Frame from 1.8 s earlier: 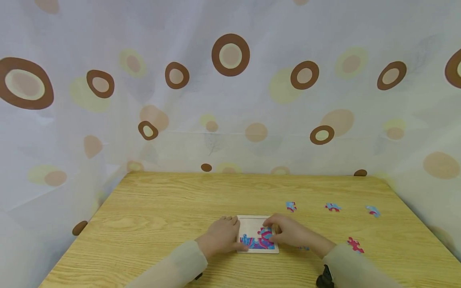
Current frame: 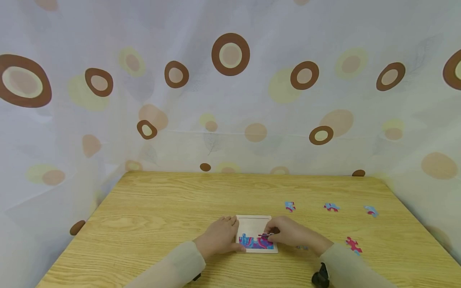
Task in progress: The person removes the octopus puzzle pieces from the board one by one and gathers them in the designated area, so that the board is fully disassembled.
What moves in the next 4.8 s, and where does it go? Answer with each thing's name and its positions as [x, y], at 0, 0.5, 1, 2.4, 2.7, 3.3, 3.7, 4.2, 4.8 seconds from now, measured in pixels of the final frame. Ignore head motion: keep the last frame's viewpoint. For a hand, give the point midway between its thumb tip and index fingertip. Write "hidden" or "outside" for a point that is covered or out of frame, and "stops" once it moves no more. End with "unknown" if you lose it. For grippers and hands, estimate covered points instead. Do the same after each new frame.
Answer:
blue and magenta striped puzzle piece: [265, 236] [284, 216] [358, 215] [398, 248] stops
right hand: [270, 234] [292, 212] [361, 210] [394, 230] [372, 211] [312, 201] [278, 215] [254, 235] [251, 237]

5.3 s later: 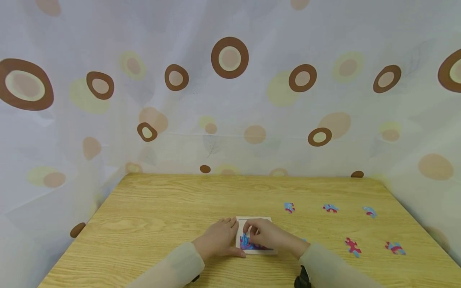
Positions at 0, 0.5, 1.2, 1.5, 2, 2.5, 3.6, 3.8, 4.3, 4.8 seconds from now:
light blue and purple corner puzzle piece: [245, 242] [246, 239] [291, 258] [310, 278] [318, 287] [316, 287] hidden hidden hidden hidden
right hand: [252, 233] [253, 230] [295, 246] [311, 263] [319, 279] [318, 277] [262, 238] [263, 240] [263, 238] [263, 235]

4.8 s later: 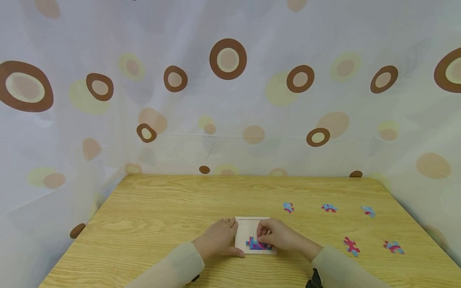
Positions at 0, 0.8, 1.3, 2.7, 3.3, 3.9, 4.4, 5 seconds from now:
purple and blue edge puzzle piece: [254, 243] [272, 240] [320, 254] hidden hidden hidden hidden hidden
right hand: [262, 234] [282, 231] [327, 245] [372, 278] [311, 229] [274, 237] [270, 238] [271, 233]

